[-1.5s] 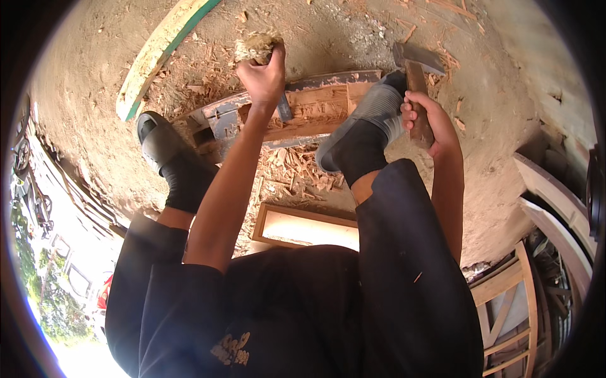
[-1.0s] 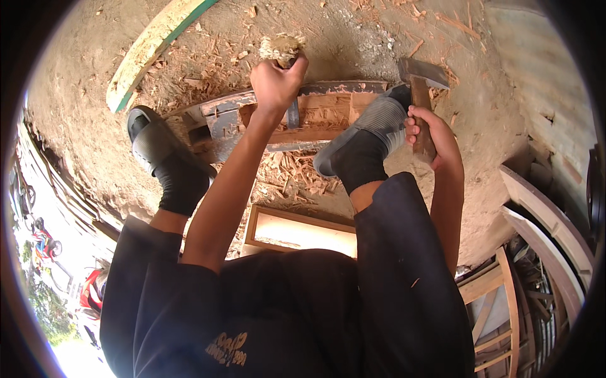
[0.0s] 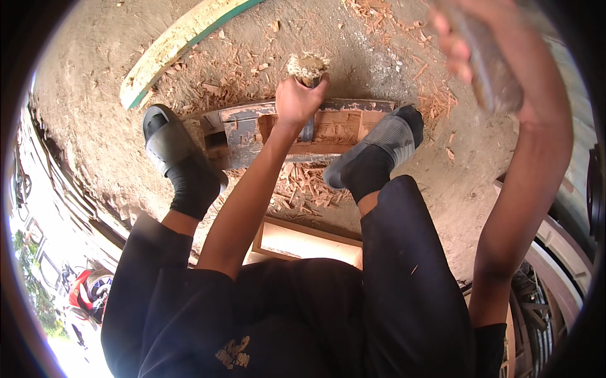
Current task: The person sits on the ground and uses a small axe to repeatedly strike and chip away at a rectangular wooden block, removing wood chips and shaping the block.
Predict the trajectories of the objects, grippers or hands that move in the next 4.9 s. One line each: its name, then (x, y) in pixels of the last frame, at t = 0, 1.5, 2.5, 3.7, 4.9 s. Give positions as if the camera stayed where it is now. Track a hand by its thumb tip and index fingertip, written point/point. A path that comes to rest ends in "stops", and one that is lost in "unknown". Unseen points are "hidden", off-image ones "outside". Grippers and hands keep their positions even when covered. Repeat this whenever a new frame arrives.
small axe with wooden handle: (483, 57) (416, 117) (482, 254) (405, 270) (392, 240)
chisel with frayed wooden handle: (308, 91) (308, 118) (319, 139) (340, 148) (272, 129)
left hand: (327, 79)/(307, 100) (339, 115)/(327, 102) (332, 141)/(336, 122) (351, 157)/(345, 122) (291, 127)/(286, 112)
right hand: outside/(435, 6) (408, 130)/(412, 140) (391, 270)/(427, 251) (336, 257)/(347, 248) (360, 252)/(357, 255)

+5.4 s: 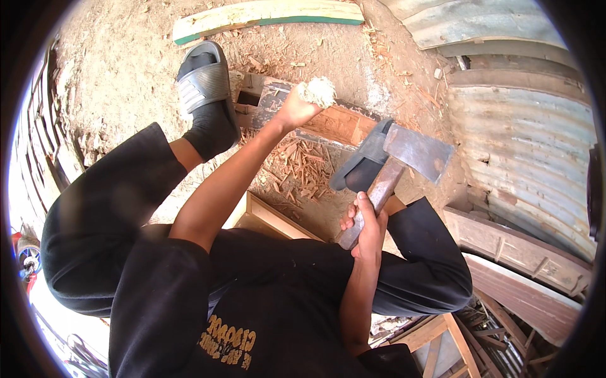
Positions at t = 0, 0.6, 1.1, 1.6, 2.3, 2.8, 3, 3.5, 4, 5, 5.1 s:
small axe with wooden handle: (391, 175) (514, 147) (472, 122) (401, 114) (400, 152) (508, 206) (493, 202) (491, 196) (488, 198) (367, 175) (359, 172)
chisel with frayed wooden handle: (314, 99) (312, 109) (315, 111) (320, 113) (315, 112) (299, 144) (283, 90) (291, 107) (296, 131) (292, 90) (288, 92)
left hand: (328, 100)/(327, 90) (323, 109)/(327, 101) (327, 117)/(329, 105) (335, 123)/(334, 104) (326, 120)/(328, 108) (305, 136)/(310, 133) (310, 93)/(297, 82) (309, 114)/(304, 107) (300, 140)/(291, 118) (308, 88)/(300, 84) (310, 88)/(304, 84)
right hand: (362, 193)/(357, 203) (455, 142)/(441, 153) (424, 140)/(414, 149) (360, 163)/(361, 172) (368, 198)/(369, 200) (485, 218)/(479, 222) (472, 216)/(467, 220) (468, 214)/(462, 216) (431, 214)/(428, 209) (341, 199)/(337, 202) (333, 199)/(329, 204)

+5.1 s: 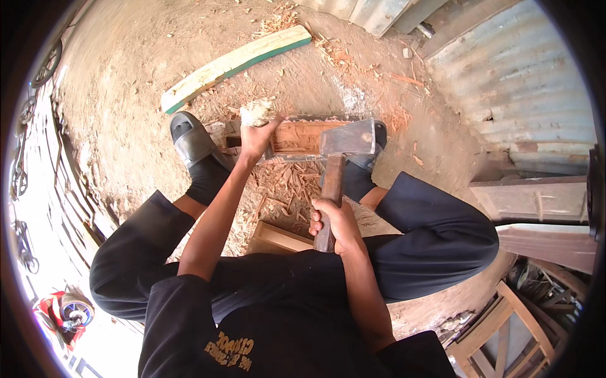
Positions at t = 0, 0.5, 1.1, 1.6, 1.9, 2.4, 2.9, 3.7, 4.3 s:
small axe with wooden handle: (335, 170) (332, 166) (328, 169) (228, 102) (247, 159) (252, 157) (256, 157) (369, 131) (353, 135)
chisel with frayed wooden handle: (260, 123) (251, 122) (257, 138) (255, 142) (262, 143) (261, 141) (265, 140) (246, 114) (264, 102)
left hand: (276, 114)/(272, 112) (261, 107)/(256, 112) (267, 128)/(263, 128) (279, 135)/(270, 133) (273, 130)/(258, 127) (267, 124)/(254, 124) (267, 122)/(261, 127) (242, 97)/(241, 104) (273, 87)/(272, 93)
right hand: (316, 202)/(316, 207) (314, 197)/(312, 201) (311, 199)/(311, 205) (261, 185)/(273, 181) (266, 206)/(273, 203) (271, 196)/(280, 193) (275, 197)/(283, 200) (345, 153)/(343, 159) (333, 163)/(329, 168)

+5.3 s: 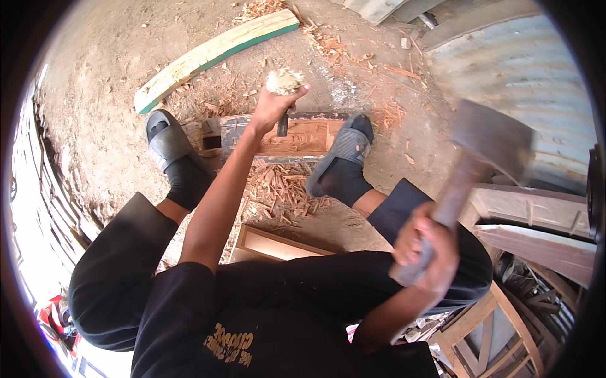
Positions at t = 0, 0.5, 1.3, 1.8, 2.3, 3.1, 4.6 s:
small axe with wooden handle: (464, 180) (548, 260) (429, 161) (439, 149) (416, 146) (409, 150) (406, 157)
chisel with frayed wooden handle: (284, 100) (365, 120) (352, 137) (352, 136) stops
left hand: (310, 85)/(298, 90) (370, 128)/(365, 126) (377, 143)/(373, 136) (377, 138)/(374, 131) (378, 145)/(370, 133) (385, 146)/(374, 134) (380, 148)/(367, 136)
right hand: (429, 219)/(424, 222) (535, 262)/(528, 258) (427, 174)/(416, 178) (437, 155)/(429, 161) (416, 150)/(411, 157) (410, 160)/(405, 166) (411, 162)/(403, 169)

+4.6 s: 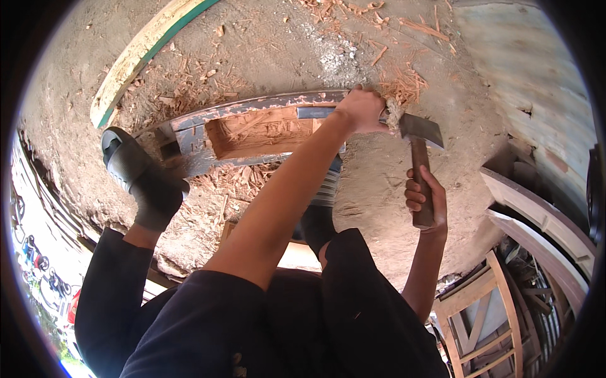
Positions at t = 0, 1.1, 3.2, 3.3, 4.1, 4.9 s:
small axe with wooden handle: (419, 158) (411, 152) (395, 153) (398, 155) (383, 173) (387, 177)
chisel with frayed wooden handle: (345, 113) (343, 112) (324, 114) (326, 115) (342, 125) (362, 122)
left hand: (388, 134)/(372, 114) (385, 133)/(368, 113) (358, 136)/(360, 98) (362, 130)/(366, 95) (386, 147)/(385, 120) (405, 148)/(416, 120)
right hand: (425, 167)/(413, 173) (411, 166)/(403, 174) (395, 162)/(388, 169) (398, 164)/(391, 171) (384, 176)/(376, 181) (388, 178)/(379, 182)

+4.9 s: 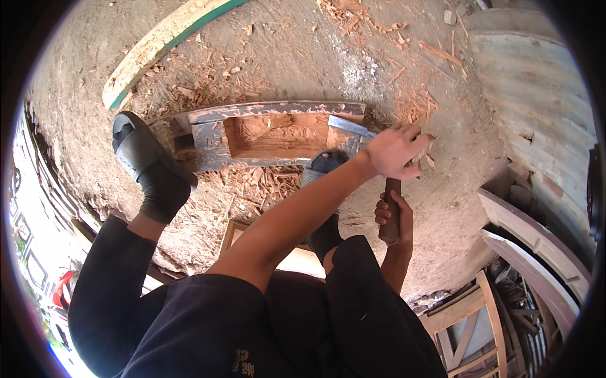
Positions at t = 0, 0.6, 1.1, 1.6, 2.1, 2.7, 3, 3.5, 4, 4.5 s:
small axe with wooden handle: (393, 191) (442, 182) (445, 168) (442, 165) (431, 159) (446, 170) (440, 166) (435, 170) (423, 167) (418, 165)
chisel with frayed wooden handle: (376, 136) (374, 130) (372, 128) (369, 124) (358, 123) (364, 127) (362, 126) (361, 124) (358, 123) (356, 122)
left hand: (414, 164)/(426, 140) (406, 150)/(410, 125) (399, 132)/(399, 124) (396, 130)/(395, 118) (389, 131)/(387, 119) (393, 140)/(392, 127) (391, 138)/(390, 126) (390, 136)/(388, 124) (387, 130)/(385, 117) (387, 131)/(384, 119)
right hand: (394, 191)/(385, 195) (442, 188)/(432, 190) (447, 177)/(437, 180) (443, 175)/(435, 178) (431, 169)/(422, 172) (440, 175)/(432, 179) (443, 175)/(433, 178) (439, 182)/(430, 186) (424, 179)/(416, 184) (421, 177)/(415, 180)

